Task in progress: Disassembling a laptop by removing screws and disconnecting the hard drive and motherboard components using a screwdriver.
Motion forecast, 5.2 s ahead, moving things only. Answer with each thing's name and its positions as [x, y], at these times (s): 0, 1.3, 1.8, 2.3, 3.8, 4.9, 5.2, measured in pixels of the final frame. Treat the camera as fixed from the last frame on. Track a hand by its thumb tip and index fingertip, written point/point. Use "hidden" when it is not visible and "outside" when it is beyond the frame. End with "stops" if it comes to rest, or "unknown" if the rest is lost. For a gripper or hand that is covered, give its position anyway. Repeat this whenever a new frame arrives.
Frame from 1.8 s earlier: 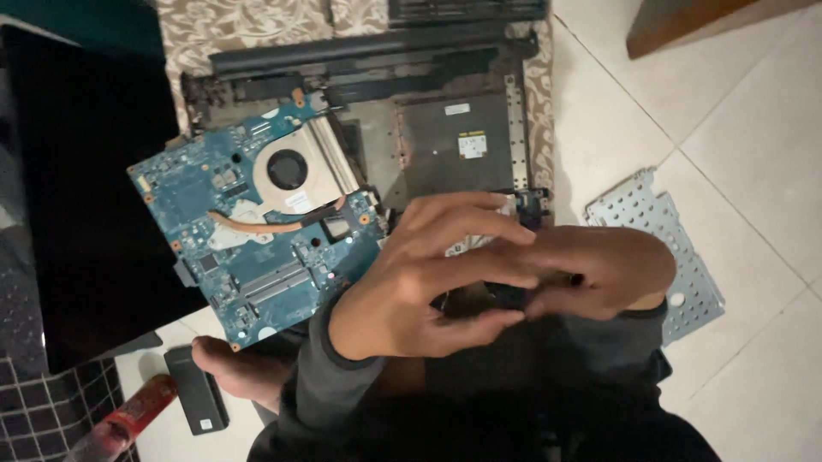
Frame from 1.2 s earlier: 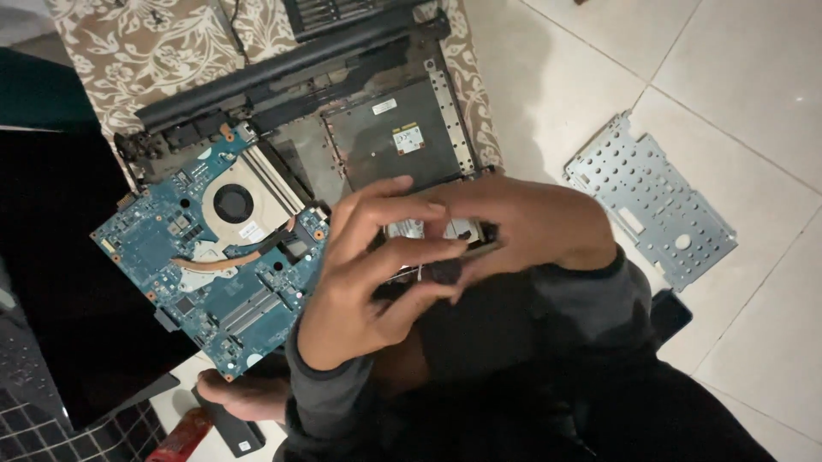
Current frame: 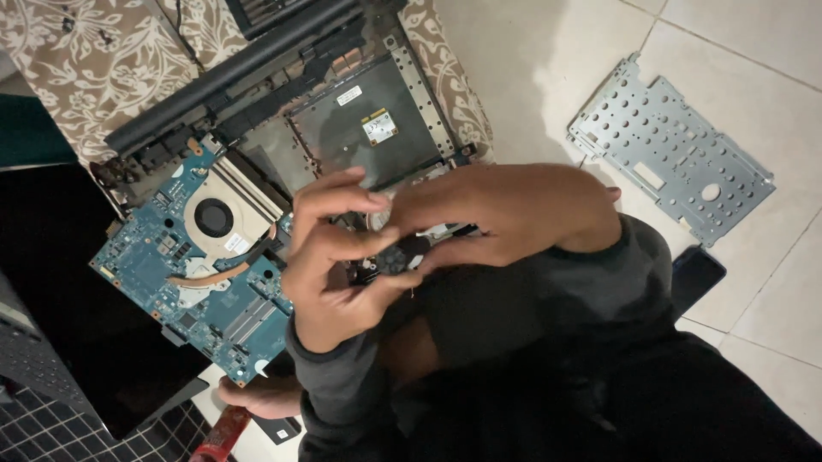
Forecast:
black and white screwdriver: [402, 254] [428, 181] [456, 67] [411, 91] [439, 132] [386, 164] [376, 169]
left hand: [425, 274]/[389, 246] [421, 242]/[423, 236] [393, 193]/[374, 186] [364, 176]/[334, 148] [321, 198]/[319, 192] [277, 197]/[283, 184] [266, 194]/[277, 183]
right hand: [433, 276]/[397, 241] [451, 216]/[441, 181] [464, 67]/[471, 3] [406, 101]/[416, 50] [443, 137]/[465, 93] [395, 184]/[416, 138] [397, 194]/[395, 150]

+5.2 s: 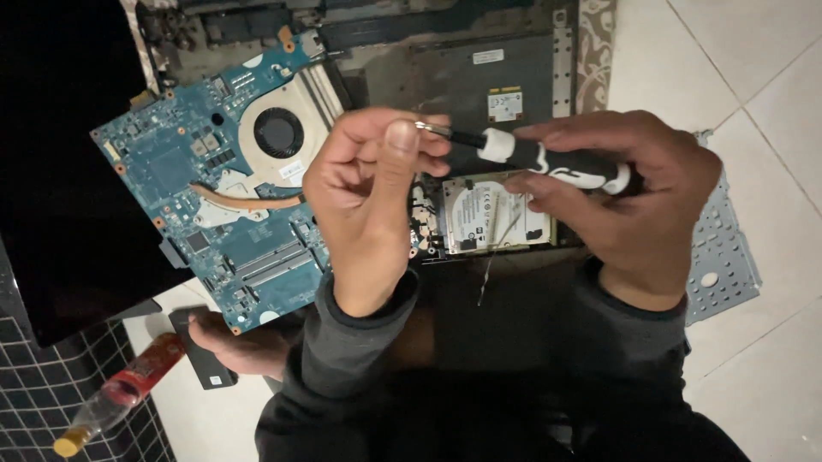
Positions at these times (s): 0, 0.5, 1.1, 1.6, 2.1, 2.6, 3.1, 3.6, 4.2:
black and white screwdriver: [539, 158] [545, 168] [544, 179] hidden hidden hidden [553, 233] [557, 227] [546, 224]
left hand: [408, 135]/[413, 125] [419, 136]/[423, 122] [464, 170]/[461, 153] [466, 185]/[462, 161] [476, 192]/[464, 167] [479, 206]/[467, 183] [457, 239]/[457, 225] [440, 241]/[444, 229] [449, 245]/[445, 241]
right hand: [518, 190]/[558, 144] [514, 189]/[548, 156] [542, 222]/[486, 176] [530, 243]/[477, 199] [537, 262]/[481, 212] [545, 247]/[487, 210] [551, 261]/[484, 233] [564, 265]/[566, 216] [536, 293]/[541, 212]

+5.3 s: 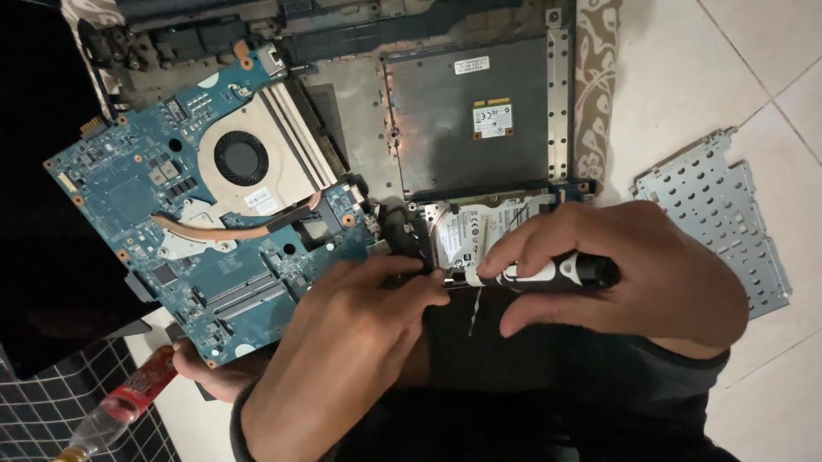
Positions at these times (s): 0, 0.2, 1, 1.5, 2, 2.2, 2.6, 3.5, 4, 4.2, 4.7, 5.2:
black and white screwdriver: [533, 272] [536, 271] [525, 286] [529, 299] [537, 300] [540, 300] [529, 302] [521, 311] [461, 335] [461, 343] [493, 348] [468, 350]
left hand: [414, 318]/[431, 296] [409, 317]/[429, 296] [399, 304]/[411, 295] [411, 306]/[418, 298] [409, 308]/[419, 297] [409, 308]/[419, 298] [410, 306]/[419, 298] [405, 291]/[405, 294] [405, 291]/[400, 306] [401, 291]/[399, 303] [399, 289]/[399, 302] [396, 284]/[392, 293]
right hand: [518, 341]/[541, 274] [518, 339]/[543, 273] [513, 351]/[537, 295] [514, 360]/[511, 310] [530, 367]/[515, 313] [531, 364]/[522, 313] [520, 365]/[510, 315] [525, 364]/[512, 322] [480, 417]/[462, 370] [487, 421]/[455, 369] [506, 395]/[487, 360] [484, 410]/[462, 372]

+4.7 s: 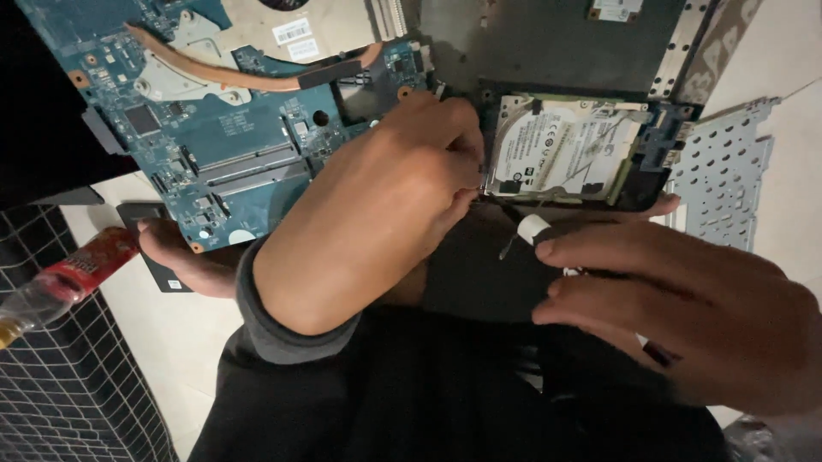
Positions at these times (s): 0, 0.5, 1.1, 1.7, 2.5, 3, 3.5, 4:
black and white screwdriver: [574, 273] [541, 273] [571, 281] [546, 272] [572, 263] [549, 252] [558, 254] [573, 253]
left hand: [465, 186]/[460, 204] [463, 178]/[454, 190] [464, 181]/[462, 191] [460, 184]/[454, 204] [407, 171]/[405, 169] [445, 183]/[443, 171] [443, 189]/[451, 160] [442, 186]/[449, 158]
right hand: [559, 330]/[558, 288] [532, 343]/[521, 298] [552, 339]/[552, 307] [532, 332]/[525, 290] [560, 327]/[551, 293] [536, 308]/[531, 279] [544, 312]/[546, 283] [547, 315]/[559, 281]

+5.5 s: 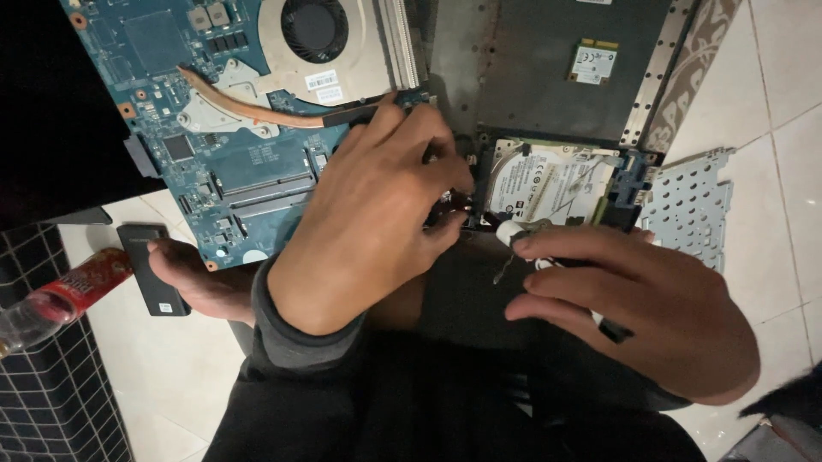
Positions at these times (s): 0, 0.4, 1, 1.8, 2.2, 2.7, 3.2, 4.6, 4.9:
black and white screwdriver: [546, 264] [507, 280] [475, 281] [551, 272] [531, 284] [512, 274] [514, 268] stops
blue motherboard with cooling fan: [249, 100] [249, 100] [249, 100] [249, 100] [249, 100] [249, 100] [249, 100] [220, 90] [219, 100]
left hand: [451, 206]/[451, 193] [453, 203]/[450, 198] [447, 200]/[447, 194] [481, 194]/[504, 179] [436, 187]/[441, 181] [440, 194]/[442, 189] [432, 197]/[437, 194] [431, 215]/[419, 218] [432, 202]/[423, 194]
right hand: [525, 319]/[535, 292] [493, 332]/[491, 292] [476, 323]/[462, 288] [546, 341]/[523, 305] [544, 359]/[518, 318] [528, 328]/[500, 292] [526, 324]/[501, 289] [526, 317]/[499, 291] [523, 322]/[502, 296]

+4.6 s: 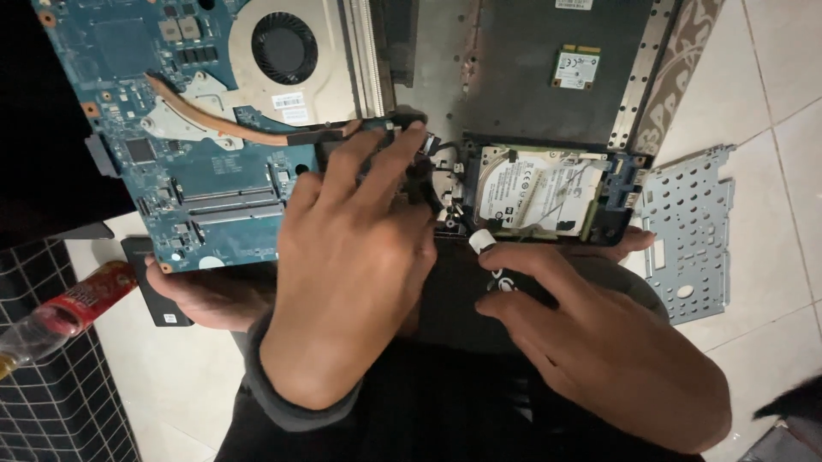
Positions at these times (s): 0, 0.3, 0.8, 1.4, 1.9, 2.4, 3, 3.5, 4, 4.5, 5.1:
black and white screwdriver: [503, 277] [506, 278] [508, 283] [507, 282] [510, 285] [522, 293] [521, 295] [612, 287] [694, 243] [784, 206] [783, 215]
blue motherboard with cooling fan: [216, 113] [214, 122] [211, 127] [212, 127] [211, 127] [208, 129] [213, 125] [223, 127] [221, 96] stops
left hand: [425, 228]/[413, 231] [426, 215]/[417, 207] [423, 208]/[421, 200] [432, 214]/[427, 205] [430, 206]/[427, 194] [416, 214]/[409, 216] [412, 220]/[409, 202] [417, 211]/[414, 201] [535, 229]/[545, 229] [553, 196]/[525, 165] [558, 182]/[545, 203]
right hand: [522, 329]/[494, 303] [519, 333]/[497, 307] [520, 339]/[495, 310] [517, 334]/[497, 310] [517, 335]/[498, 310] [533, 350]/[510, 321] [531, 350]/[506, 319] [612, 342]/[599, 320] [649, 264]/[707, 232] [821, 192]/outside outside

